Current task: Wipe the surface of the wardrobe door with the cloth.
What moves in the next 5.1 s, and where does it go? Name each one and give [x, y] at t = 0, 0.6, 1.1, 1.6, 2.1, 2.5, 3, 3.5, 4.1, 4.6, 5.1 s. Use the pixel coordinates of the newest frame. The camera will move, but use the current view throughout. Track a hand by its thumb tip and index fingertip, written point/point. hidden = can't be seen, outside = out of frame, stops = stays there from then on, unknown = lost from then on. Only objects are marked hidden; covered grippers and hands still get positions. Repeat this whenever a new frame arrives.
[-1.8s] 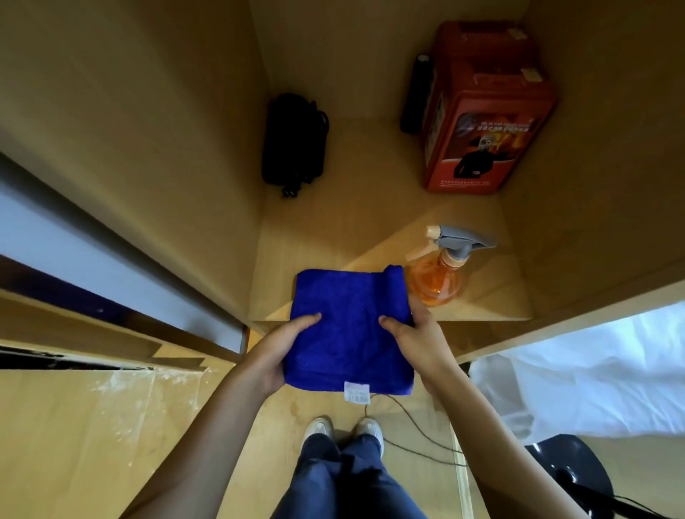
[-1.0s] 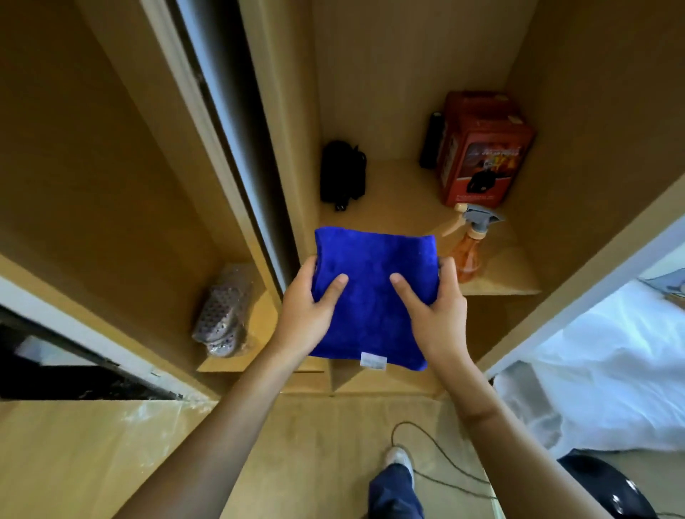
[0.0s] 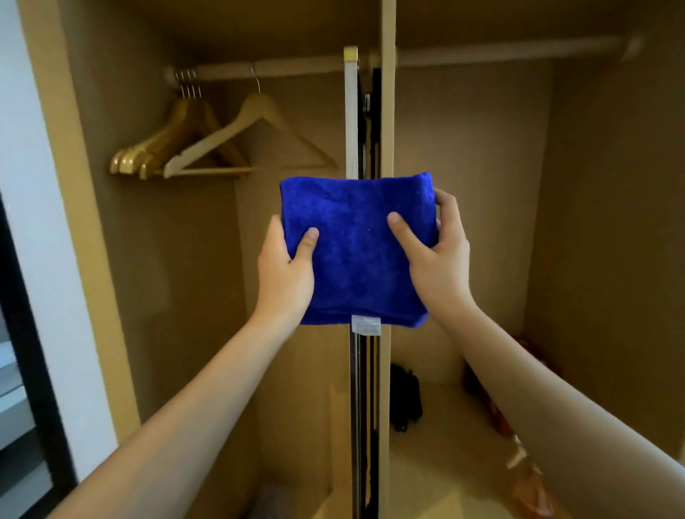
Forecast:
blue cloth: [359, 250] [350, 127] [348, 149] [340, 152] [347, 177] [350, 190] [348, 259] [348, 251] [350, 285] [349, 337] [360, 333]
left hand: [313, 222]/[311, 218] [305, 97]/[298, 98] [318, 121]/[304, 115] [336, 158]/[313, 111] [358, 197]/[328, 148] [357, 205]/[332, 161] [358, 275]/[335, 233] [357, 270]/[331, 229] [356, 304]/[332, 265] [349, 345]/[339, 318] [354, 345]/[341, 318]
right hand: [396, 214]/[418, 189] [388, 77]/[414, 56] [370, 110]/[364, 77] [349, 115]/[354, 63] [346, 139]/[349, 92] [346, 150]/[348, 104] [346, 223]/[351, 183] [349, 218]/[359, 176] [350, 257]/[361, 221] [350, 312]/[357, 275] [372, 320]/[413, 286]

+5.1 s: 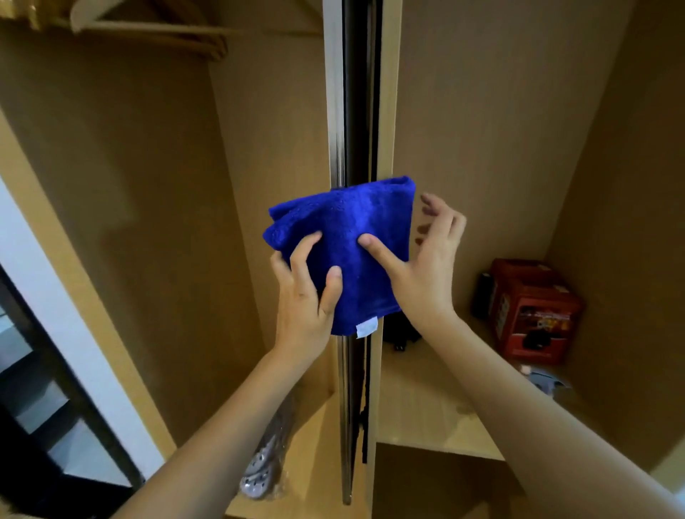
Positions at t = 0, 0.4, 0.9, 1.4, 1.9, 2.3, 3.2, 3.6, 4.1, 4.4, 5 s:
blue cloth: [346, 253] [343, 281] [346, 305] [345, 365] [349, 429] [350, 472] outside outside [454, 433] [439, 415] [443, 408]
left hand: [337, 267]/[321, 232] [303, 258]/[291, 235] [303, 279]/[308, 265] [311, 343]/[319, 334] [315, 410]/[322, 403] [317, 451]/[321, 442] [348, 500]/[349, 501] [387, 477]/[388, 476] [420, 395]/[419, 398] [409, 380]/[403, 380] [420, 401]/[407, 377]
right hand: [361, 236]/[421, 193] [373, 250]/[388, 238] [380, 277]/[390, 268] [372, 341]/[380, 329] [370, 412]/[377, 400] [371, 462]/[378, 453] [412, 509]/[423, 515] [466, 503]/[470, 500] [483, 403]/[485, 403] [469, 400]/[474, 380] [481, 409]/[480, 389]

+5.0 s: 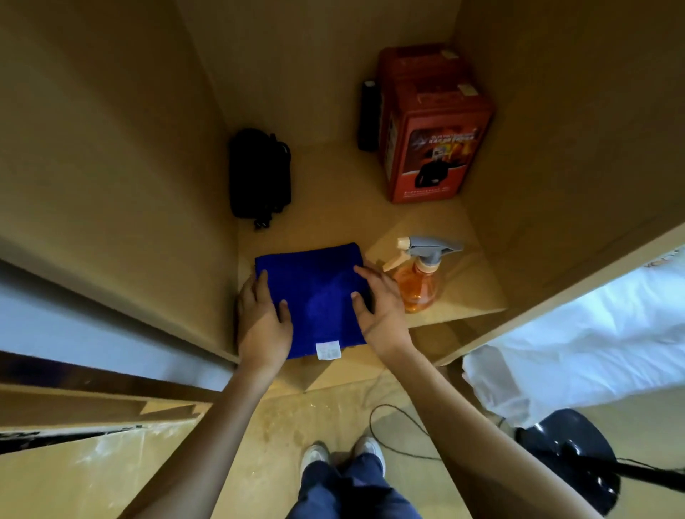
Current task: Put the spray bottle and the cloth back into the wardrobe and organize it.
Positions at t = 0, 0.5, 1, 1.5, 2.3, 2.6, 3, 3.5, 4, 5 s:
orange spray bottle: [420, 278] [420, 278] [412, 283] [385, 336] outside outside outside [92, 445] [159, 378] [205, 329]
left hand: [283, 299]/[264, 272] [376, 294]/[379, 271] [403, 310]/[393, 275] [413, 387]/[391, 335] outside outside outside [99, 495]/[104, 451] [163, 411]/[165, 381] [209, 339]/[209, 327]
right hand: [356, 292]/[355, 265] [430, 280]/[442, 259] [411, 280]/[414, 268] [382, 332]/[381, 310] outside outside outside [78, 451]/[85, 436] [153, 381]/[156, 370] [198, 331]/[204, 323]

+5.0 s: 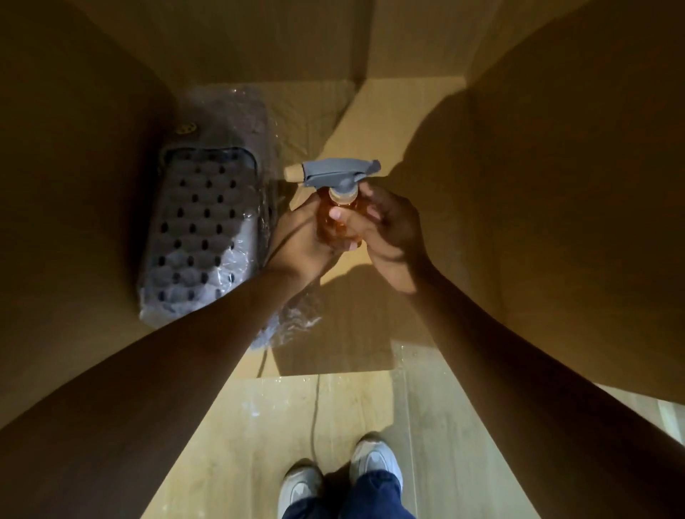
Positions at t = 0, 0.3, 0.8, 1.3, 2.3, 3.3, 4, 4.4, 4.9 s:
left hand: [343, 237]/[351, 206] [360, 239]/[348, 189] [367, 364]/[311, 279] unknown
right hand: [333, 211]/[339, 192] [335, 215]/[345, 189] [326, 317]/[357, 259] unknown

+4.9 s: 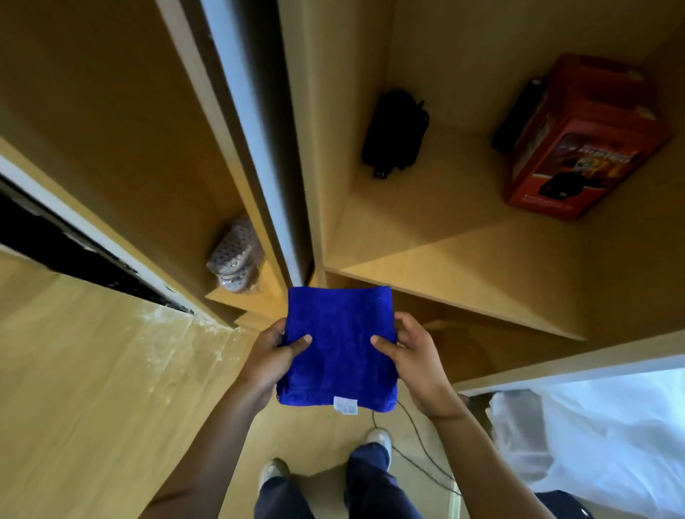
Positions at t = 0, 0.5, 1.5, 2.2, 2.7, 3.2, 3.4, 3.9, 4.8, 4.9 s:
blue cloth: [339, 347] [204, 382] [339, 344] [442, 251] [439, 256] [445, 248] [448, 253] [438, 272] stops
left hand: [310, 332]/[313, 319] [164, 369]/[170, 352] [306, 321]/[313, 302] [412, 238]/[416, 221] [434, 213]/[408, 199] [426, 206]/[423, 194] [411, 227]/[421, 213] [381, 268]/[401, 269] [438, 244]/[418, 218] [427, 248]/[403, 228]
right hand: [374, 337]/[378, 318] [237, 371]/[242, 356] [381, 344]/[386, 327] [482, 243]/[487, 233] [477, 228]/[489, 223] [489, 230]/[491, 220] [496, 247]/[505, 239] [499, 309]/[478, 297] [466, 257]/[480, 235] [472, 266]/[491, 244]

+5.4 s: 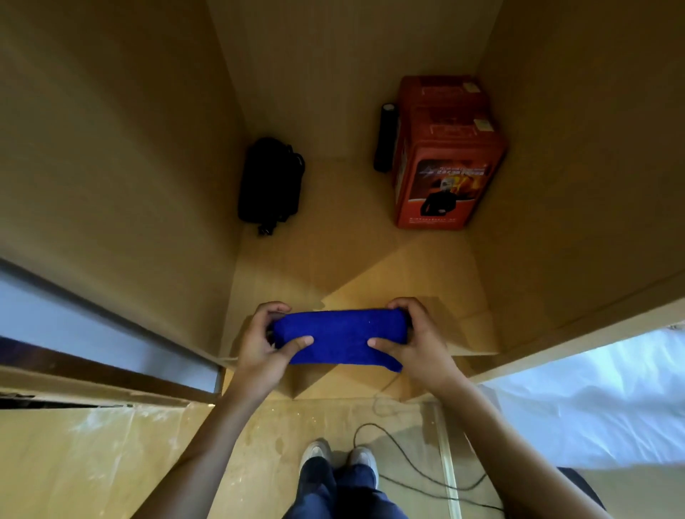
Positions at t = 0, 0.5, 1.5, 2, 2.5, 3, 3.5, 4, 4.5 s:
blue cloth: [340, 337] [300, 429] outside [88, 422] [164, 374] [210, 354] [214, 353] [208, 351] [136, 375]
left hand: [310, 337]/[292, 309] [264, 418]/[260, 402] outside [68, 415]/[73, 407] [147, 375]/[150, 368] [194, 355]/[192, 344] [210, 356]/[215, 341] [201, 360]/[207, 347] [82, 407]/[93, 382]
right hand: [370, 338]/[386, 308] [329, 414]/[340, 389] outside/[109, 496] [121, 413]/[133, 398] [187, 370]/[197, 360] [228, 353]/[240, 343] [221, 351]/[230, 337] [213, 354]/[228, 339] [121, 413]/[136, 383]

